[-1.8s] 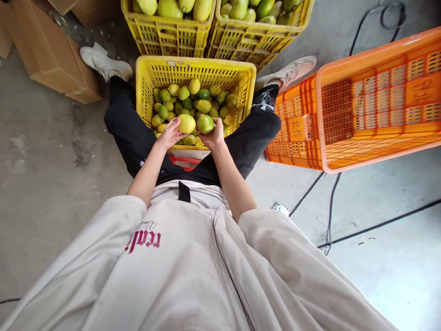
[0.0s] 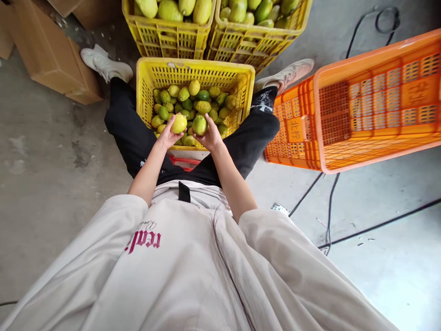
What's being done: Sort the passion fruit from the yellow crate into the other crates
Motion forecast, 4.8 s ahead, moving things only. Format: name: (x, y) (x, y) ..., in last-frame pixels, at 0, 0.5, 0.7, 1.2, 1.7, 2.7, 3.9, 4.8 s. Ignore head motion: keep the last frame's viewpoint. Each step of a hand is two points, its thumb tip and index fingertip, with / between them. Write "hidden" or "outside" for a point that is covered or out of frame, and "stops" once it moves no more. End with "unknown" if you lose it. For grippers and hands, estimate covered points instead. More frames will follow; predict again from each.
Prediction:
left hand: (173, 110)/(181, 113) (168, 113)/(176, 114) (169, 116)/(179, 115) (174, 114)/(180, 118) (170, 116)/(180, 118) (170, 116)/(179, 120) (174, 117)/(177, 120) (170, 118)/(173, 120)
right hand: (203, 111)/(199, 118) (206, 112)/(206, 117) (204, 114)/(201, 115) (203, 111)/(201, 117) (206, 120)/(201, 119) (196, 117)/(192, 123) (198, 117)/(197, 119) (203, 114)/(203, 119)

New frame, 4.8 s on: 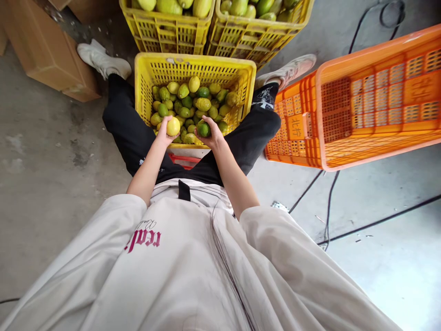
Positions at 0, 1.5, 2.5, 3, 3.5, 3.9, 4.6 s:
right hand: (202, 111)/(203, 117) (209, 122)/(203, 123) (205, 119)/(203, 122) (206, 119)/(202, 122) (204, 115)/(206, 120) (209, 116)/(208, 121) (209, 114)/(208, 120)

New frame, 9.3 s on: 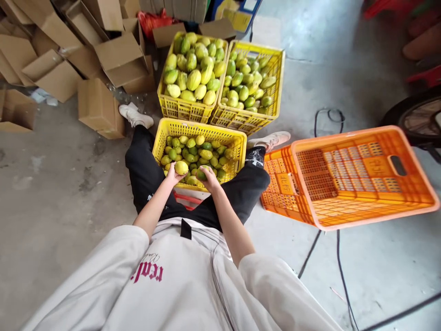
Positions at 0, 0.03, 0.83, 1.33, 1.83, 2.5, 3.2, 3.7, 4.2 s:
yellow passion fruit: (181, 167) (181, 168) (184, 171) (186, 171) (187, 170) (188, 168) (184, 168) (173, 138) (179, 54)
left hand: (175, 162)/(180, 163) (175, 163)/(181, 163) (182, 163)/(186, 165) (188, 164)/(186, 166) unknown
right hand: (199, 166)/(203, 167) (199, 166)/(203, 166) (202, 167)/(202, 171) (201, 165)/(202, 170) (201, 161)/(202, 165) (210, 158)/(205, 162) (231, 108)/(231, 109) (204, 170)/(206, 171) (210, 162)/(218, 163)

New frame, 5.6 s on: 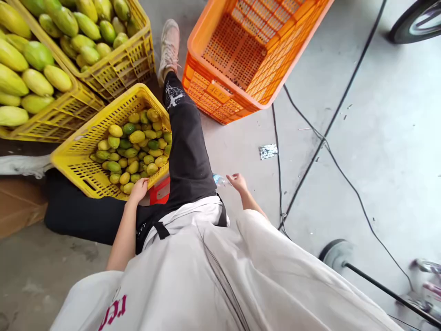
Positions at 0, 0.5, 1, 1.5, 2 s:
clear plastic water bottle: (219, 180) (219, 180) (222, 163) (215, 122) (157, 185)
white bottle cap: hidden hidden hidden (251, 123) (158, 176)
left hand: (146, 181)/(150, 181) (145, 182)/(147, 180) (144, 180)/(146, 178) (174, 163)/(159, 146) (172, 184)/(158, 176)
right hand: (228, 174)/(232, 176) (221, 184)/(226, 181) (225, 162)/(231, 159) (233, 124)/(244, 115) (147, 168)/(165, 166)

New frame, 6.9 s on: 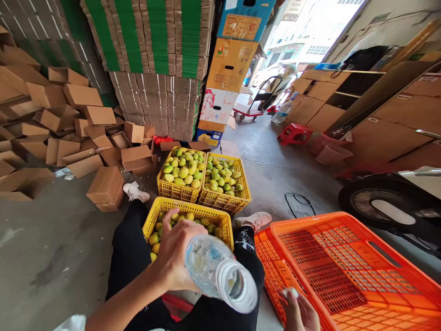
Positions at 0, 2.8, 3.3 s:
clear plastic water bottle: (215, 268) (194, 300) hidden
white bottle cap: (290, 294) (208, 298) hidden
left hand: (216, 265)/(209, 235) (195, 322)/(193, 291) (203, 268)/(202, 251)
right hand: (288, 287)/(285, 283) (208, 290)/(214, 300) unknown

